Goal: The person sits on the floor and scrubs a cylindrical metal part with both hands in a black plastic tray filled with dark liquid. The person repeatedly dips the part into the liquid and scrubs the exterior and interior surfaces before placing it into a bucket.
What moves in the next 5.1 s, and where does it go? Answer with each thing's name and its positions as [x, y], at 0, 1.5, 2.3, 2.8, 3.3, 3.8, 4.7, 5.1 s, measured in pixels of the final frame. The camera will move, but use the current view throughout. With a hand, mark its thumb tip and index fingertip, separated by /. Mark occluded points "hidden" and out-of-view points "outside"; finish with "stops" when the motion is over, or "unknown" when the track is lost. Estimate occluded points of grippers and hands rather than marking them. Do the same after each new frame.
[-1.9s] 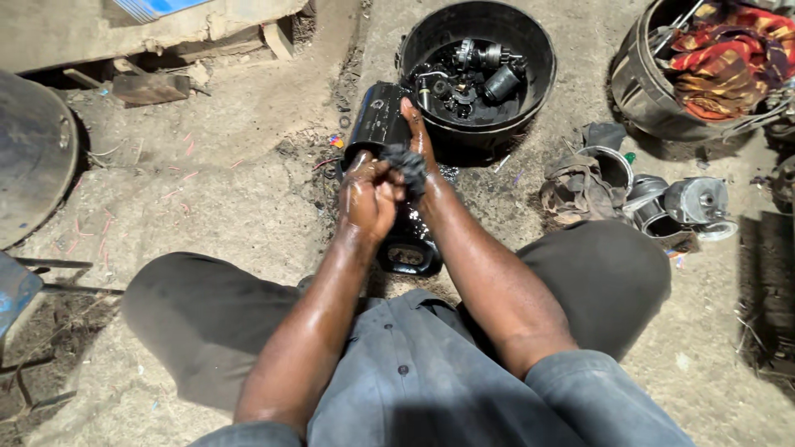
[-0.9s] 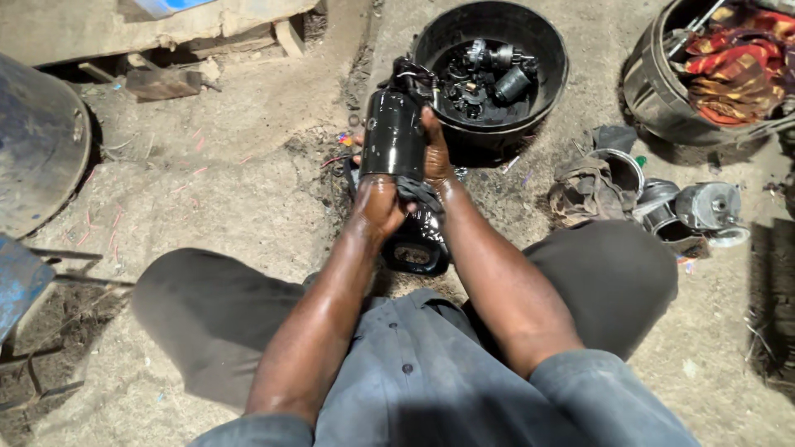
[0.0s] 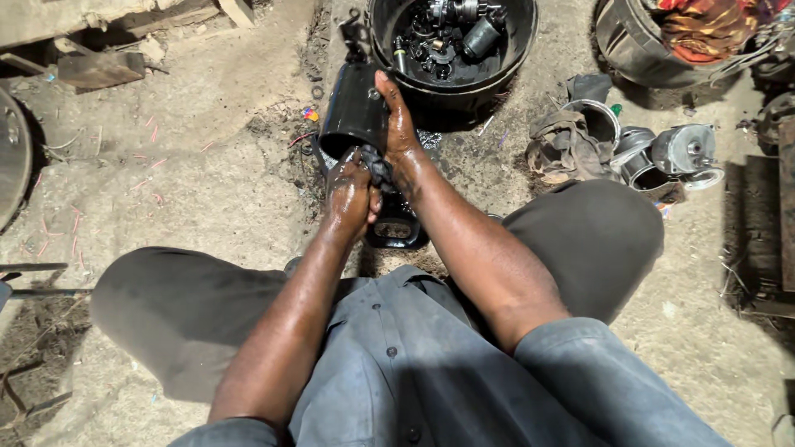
black cylindrical metal housing: [356, 112] [351, 104] [335, 111] [336, 112] [337, 96] [349, 91] [376, 89] [378, 103]
small dark scrubbing rag: [375, 168] hidden hidden hidden hidden hidden [393, 125] [370, 139]
left hand: [365, 166]/[375, 162] [375, 137]/[374, 124] [363, 103]/[362, 89] [359, 127]/[374, 133] [357, 114]/[360, 106] [362, 109]/[373, 105] [407, 145]/[405, 134] [369, 152]/[375, 137]
right hand: [384, 78]/[359, 82] [371, 77]/[347, 81] [338, 80]/[321, 96] [351, 91]/[339, 74] [337, 85]/[380, 37] [370, 65]/[332, 91] [401, 55]/[383, 57] [398, 61]/[380, 70]

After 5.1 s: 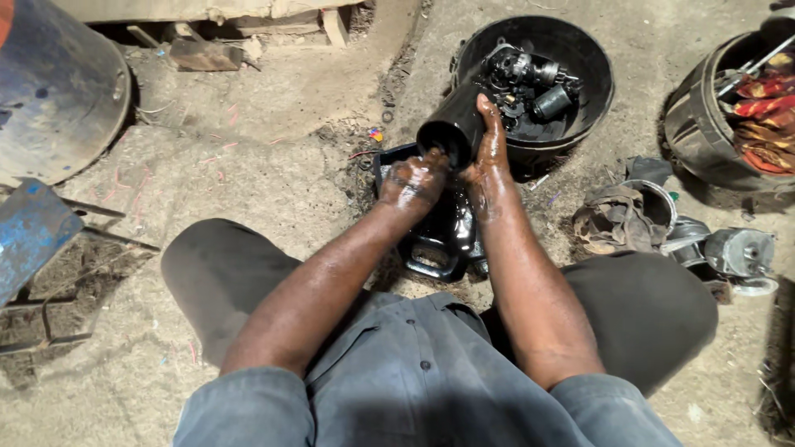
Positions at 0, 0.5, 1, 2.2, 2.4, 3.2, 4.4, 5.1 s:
black cylindrical metal housing: [455, 125] [453, 150] [437, 165] [444, 172] [446, 170] [449, 148] [445, 139] [432, 129]
small dark scrubbing rag: [437, 156] [403, 141] [410, 149] hidden hidden hidden hidden hidden
left hand: [434, 167]/[441, 155] [389, 140]/[386, 126] [405, 138]/[402, 141] [399, 210]/[398, 200] [406, 184]/[399, 171] [449, 178]/[452, 177] [468, 142]/[471, 124] [460, 117]/[460, 100]
right hand: [487, 94]/[463, 97] [483, 118]/[460, 123] [464, 136]/[446, 145] [472, 142]/[451, 151] [479, 143]/[457, 148] [459, 128]/[467, 135] [448, 124]/[466, 115] [446, 101]/[430, 101]

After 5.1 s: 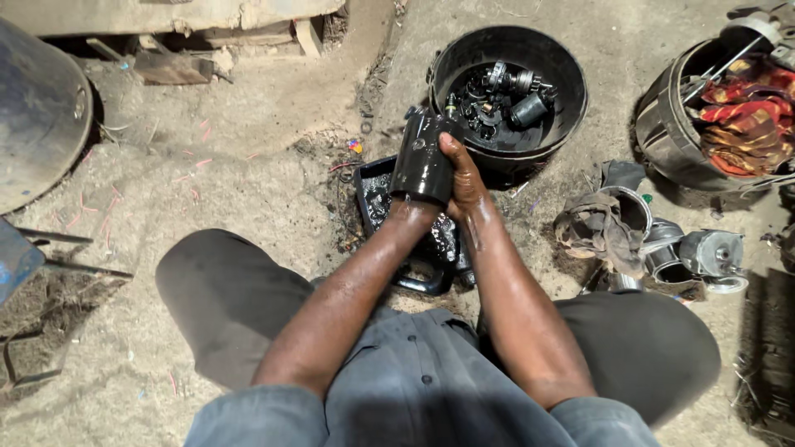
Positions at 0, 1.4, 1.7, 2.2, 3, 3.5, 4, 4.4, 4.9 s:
black cylindrical metal housing: [425, 159] [430, 148] [431, 145] [422, 157] [421, 147] [440, 142] [440, 132] [451, 137] [441, 173]
small dark scrubbing rag: hidden hidden hidden hidden hidden hidden [464, 161] [470, 182] [386, 158]
left hand: [453, 147]/[451, 129] [453, 190]/[450, 173] [452, 188]/[455, 179] [453, 167]/[451, 165] [453, 194]/[445, 176] [451, 201]/[455, 175] [453, 179]/[458, 165] [438, 204]/[436, 190] [367, 162]/[375, 153]
right hand: [439, 133]/[421, 130] [452, 125]/[437, 124] [454, 126]/[438, 120] [421, 136]/[434, 129] [438, 133]/[418, 131] [473, 125]/[457, 116] [473, 121]/[444, 128] [481, 118]/[453, 117] [471, 143]/[441, 152]

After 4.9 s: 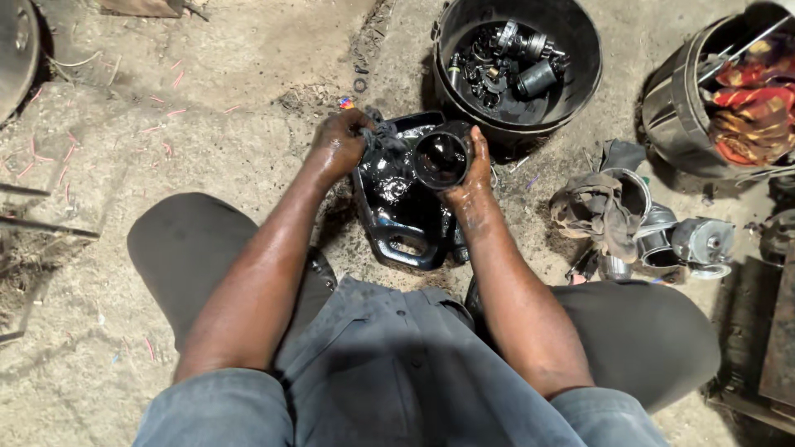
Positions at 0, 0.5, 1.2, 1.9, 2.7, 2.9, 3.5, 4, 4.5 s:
black cylindrical metal housing: [443, 156] [425, 165] [432, 160] [439, 143] [433, 145] [432, 143] [436, 120] [445, 123] [457, 106]
small dark scrubbing rag: [385, 137] [390, 143] [388, 156] [427, 157] hidden hidden hidden hidden [463, 143]
left hand: [364, 139]/[374, 130] [386, 166]/[389, 147] [395, 169]/[390, 158] [422, 175]/[428, 165] [428, 187]/[424, 183] [431, 185]/[424, 190] [447, 172]/[444, 164] [432, 167]/[428, 169] [457, 192]/[451, 146]
right hand: [478, 127]/[445, 133] [453, 135]/[415, 145] [464, 134]/[426, 143] [465, 126]/[436, 130] [457, 126]/[430, 127] [457, 123]/[429, 125] [473, 117]/[438, 124] [472, 104]/[447, 100] [502, 98]/[472, 89]

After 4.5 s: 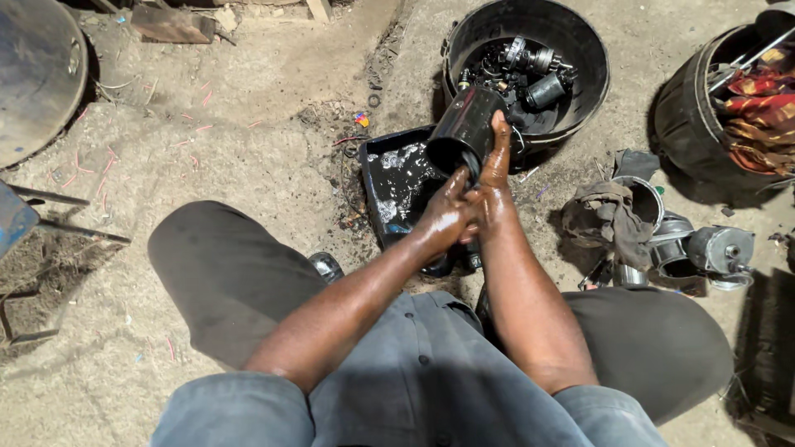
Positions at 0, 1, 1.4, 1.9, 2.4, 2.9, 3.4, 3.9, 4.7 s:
black cylindrical metal housing: [465, 129] [437, 139] [444, 143] [443, 137] [417, 144] [442, 142] [442, 137] [437, 151] [406, 144]
left hand: [466, 209]/[460, 166] [429, 156]/[439, 159] [432, 199]/[438, 191] [461, 185]/[462, 190] [440, 155]/[435, 137] [440, 198]/[442, 191] [439, 192]/[443, 185] [445, 211]/[452, 197] [421, 198]/[419, 201]
right hand: [506, 121]/[479, 113] [474, 121]/[427, 123] [481, 117]/[450, 111] [479, 118]/[432, 116] [441, 121]/[419, 117] [485, 126]/[454, 117] [478, 120]/[438, 114] [469, 129]/[447, 123] [443, 129]/[427, 128]

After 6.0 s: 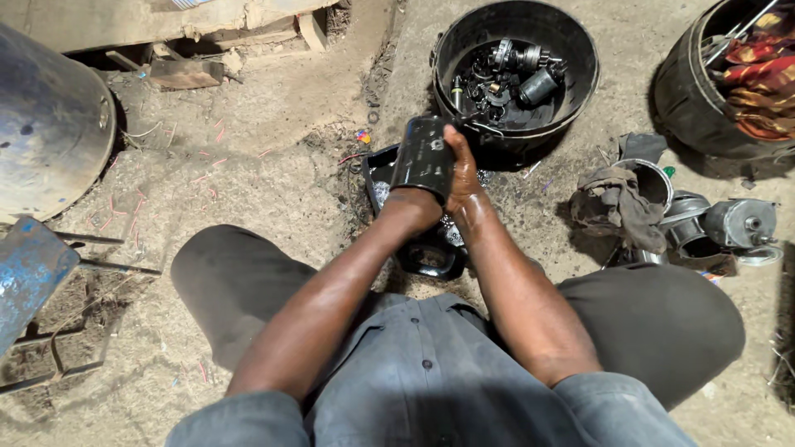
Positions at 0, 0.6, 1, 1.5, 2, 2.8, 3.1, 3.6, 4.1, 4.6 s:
black cylindrical metal housing: [424, 158] [440, 157] [426, 162] [433, 161] [428, 181] [426, 194] [425, 192] [425, 180] [421, 175] [428, 166]
small dark scrubbing rag: hidden [437, 208] [429, 201] [420, 192] [377, 158] hidden hidden [410, 155] [414, 201] [422, 169]
left hand: [434, 209]/[432, 210] [415, 226]/[429, 191] [448, 207]/[445, 212] [398, 199]/[407, 194] [363, 164]/[371, 153] [394, 220]/[418, 196] [407, 194]/[397, 187] [414, 164]/[409, 151] [419, 201]/[416, 197] [429, 179]/[432, 169]
right hand: [448, 131]/[418, 134] [477, 126]/[445, 126] [461, 132]/[445, 129] [465, 128]/[435, 136] [459, 144]/[433, 149] [449, 162]/[428, 173] [453, 161]/[429, 169] [453, 152]/[428, 158] [450, 148]/[432, 154] [452, 143]/[424, 152]

